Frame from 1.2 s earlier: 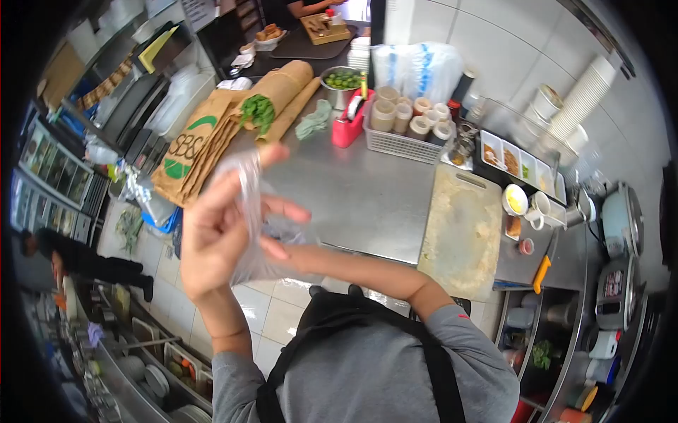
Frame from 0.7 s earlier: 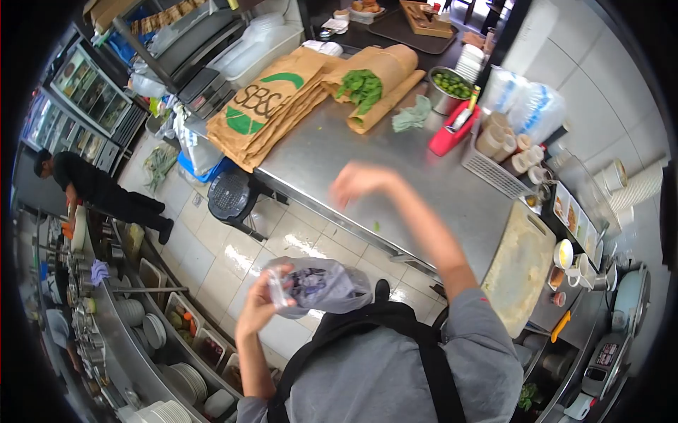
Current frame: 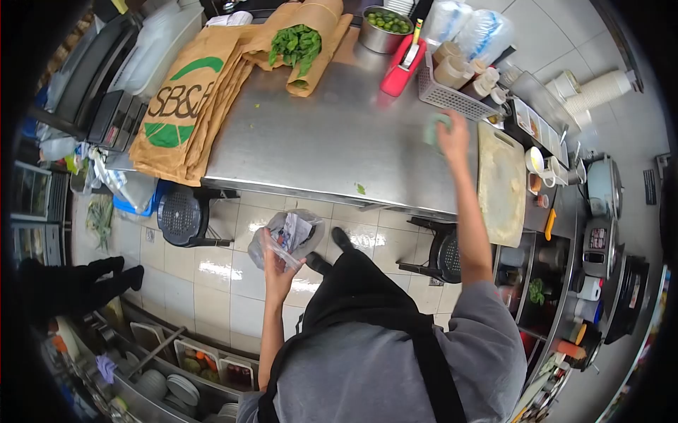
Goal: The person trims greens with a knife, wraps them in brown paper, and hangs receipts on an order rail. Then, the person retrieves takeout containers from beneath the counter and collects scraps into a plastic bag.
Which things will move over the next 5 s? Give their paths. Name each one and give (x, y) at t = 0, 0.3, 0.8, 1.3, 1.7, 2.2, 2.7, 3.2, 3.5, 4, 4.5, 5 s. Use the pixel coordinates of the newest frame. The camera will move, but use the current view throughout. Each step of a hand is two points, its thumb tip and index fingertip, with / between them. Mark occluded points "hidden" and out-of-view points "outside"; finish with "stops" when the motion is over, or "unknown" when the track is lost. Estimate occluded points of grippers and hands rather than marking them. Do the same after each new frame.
translucent plastic bag of scraps: (287, 239) (310, 236) (327, 213) (271, 218) (265, 215) (222, 221) (169, 313) (138, 361) (122, 340) (71, 290) (56, 254) (65, 217)
light green cleaning cloth: (436, 130) (441, 145) (383, 162) (264, 178) (255, 100) (252, 121) (274, 106) stops
left hand: (305, 263)/(269, 230) (325, 251)/(291, 218) (331, 232)/(295, 200) (293, 226)/(254, 208) (267, 224)/(226, 213) (231, 232)/(193, 227) (152, 346)/(139, 338) (118, 342)/(123, 335) (107, 333)/(103, 327) (68, 288)/(73, 286) (58, 263)/(61, 259) (61, 214)/(62, 214)
right hand: (439, 126)/(440, 114) (444, 158)/(446, 143) (400, 148)/(395, 140) (290, 180)/(275, 177) (259, 107)/(249, 95) (254, 120)/(238, 111) (191, 263)/(191, 256) (128, 355)/(127, 355) (104, 320)/(102, 316) (69, 288)/(64, 290) (47, 246)/(48, 248) (74, 218)/(75, 216)

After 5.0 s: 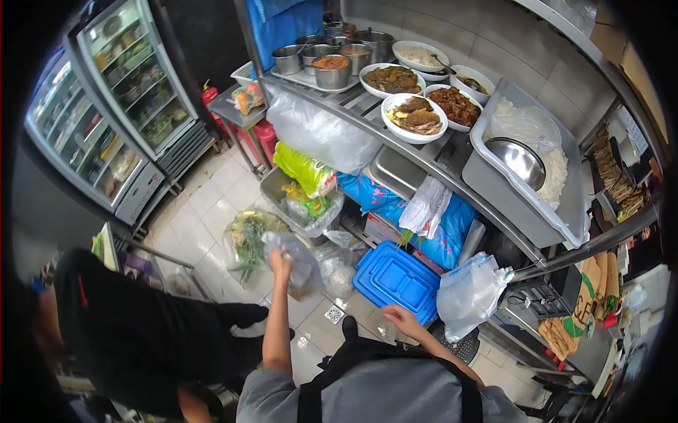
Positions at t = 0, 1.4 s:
left hand: (285, 251)/(284, 250) (495, 408)/(497, 403)
right hand: (386, 318)/(384, 312) outside

